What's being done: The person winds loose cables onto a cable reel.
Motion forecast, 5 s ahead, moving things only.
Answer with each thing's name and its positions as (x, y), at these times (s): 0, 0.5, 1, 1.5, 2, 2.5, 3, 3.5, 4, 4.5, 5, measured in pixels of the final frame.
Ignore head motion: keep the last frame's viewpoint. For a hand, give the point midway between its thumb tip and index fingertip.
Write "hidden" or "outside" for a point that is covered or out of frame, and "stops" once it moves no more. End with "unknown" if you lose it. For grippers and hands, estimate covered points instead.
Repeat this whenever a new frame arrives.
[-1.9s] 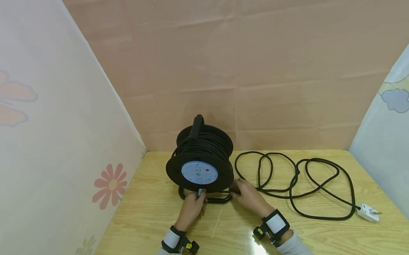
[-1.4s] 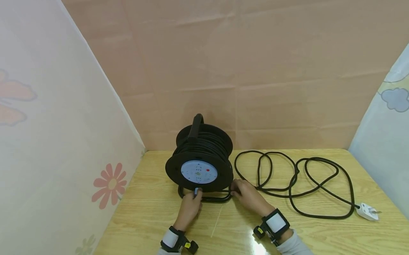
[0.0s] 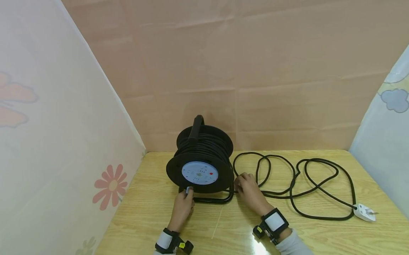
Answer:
left hand: (194, 196) (193, 195) (192, 196) (189, 193) (184, 191) (182, 190) (180, 188) (178, 185) (176, 183) (175, 179) (175, 176)
right hand: (240, 188) (243, 181) (243, 181) (242, 180) (241, 176) (240, 175) stops

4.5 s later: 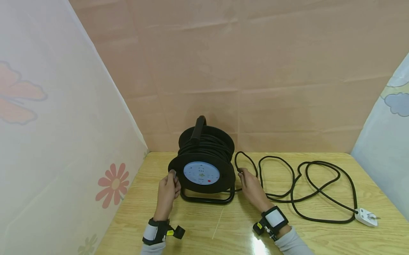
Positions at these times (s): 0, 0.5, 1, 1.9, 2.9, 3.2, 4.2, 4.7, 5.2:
left hand: (176, 179) (176, 176) (177, 173) (179, 170) (184, 166) (186, 166) (192, 165) (194, 167) (197, 167)
right hand: (242, 173) (242, 173) (244, 172) (245, 170) (245, 166) stops

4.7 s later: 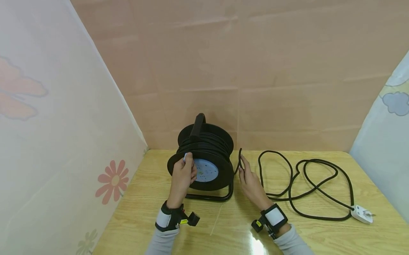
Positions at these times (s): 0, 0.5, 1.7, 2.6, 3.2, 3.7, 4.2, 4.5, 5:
left hand: (193, 164) (196, 165) (208, 167) (220, 170) (226, 173) (229, 174) (233, 177) (235, 181) (236, 185)
right hand: (245, 164) (244, 164) (244, 165) (244, 167) (242, 169) (240, 170) (239, 171) stops

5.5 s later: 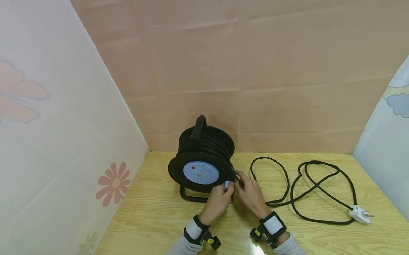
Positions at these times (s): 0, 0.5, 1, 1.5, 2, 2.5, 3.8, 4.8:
left hand: (235, 192) (233, 195) (229, 197) (225, 199) (223, 199) (221, 200) (209, 201) (202, 199)
right hand: (238, 177) (238, 181) (239, 182) (245, 177) (252, 176) (257, 175) (263, 175) (262, 176)

